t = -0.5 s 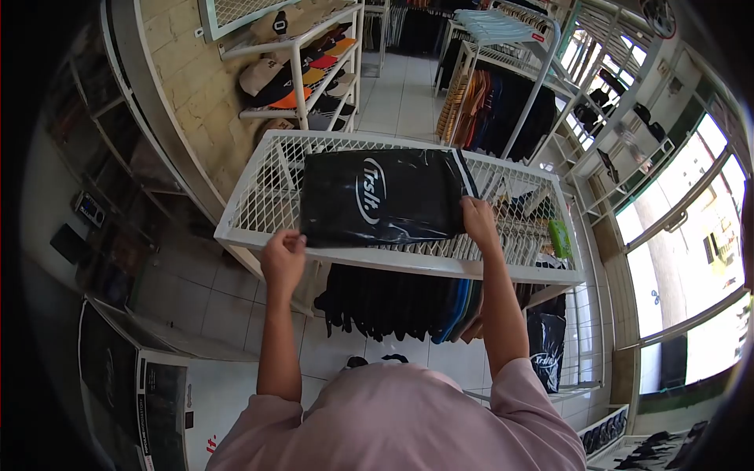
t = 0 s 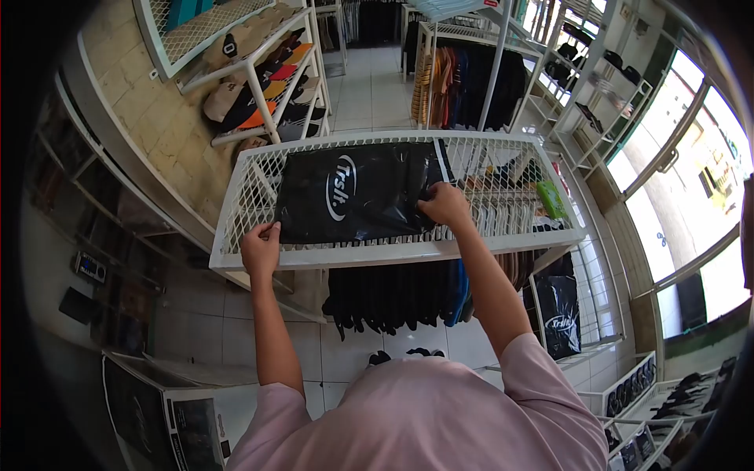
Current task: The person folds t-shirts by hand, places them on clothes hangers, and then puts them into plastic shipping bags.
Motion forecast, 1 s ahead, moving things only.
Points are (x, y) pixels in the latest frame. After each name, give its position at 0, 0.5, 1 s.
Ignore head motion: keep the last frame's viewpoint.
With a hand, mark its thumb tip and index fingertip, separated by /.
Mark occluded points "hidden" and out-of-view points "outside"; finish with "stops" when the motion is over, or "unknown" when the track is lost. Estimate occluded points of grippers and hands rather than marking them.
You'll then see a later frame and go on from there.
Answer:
black plastic shipping bag with white logo: (360, 192) (352, 191) (307, 210)
left hand: (277, 225)/(270, 226) (262, 221)/(261, 225) (220, 239)/(224, 243)
right hand: (419, 204)/(431, 194) (419, 186)/(431, 181) (502, 186)/(519, 178)

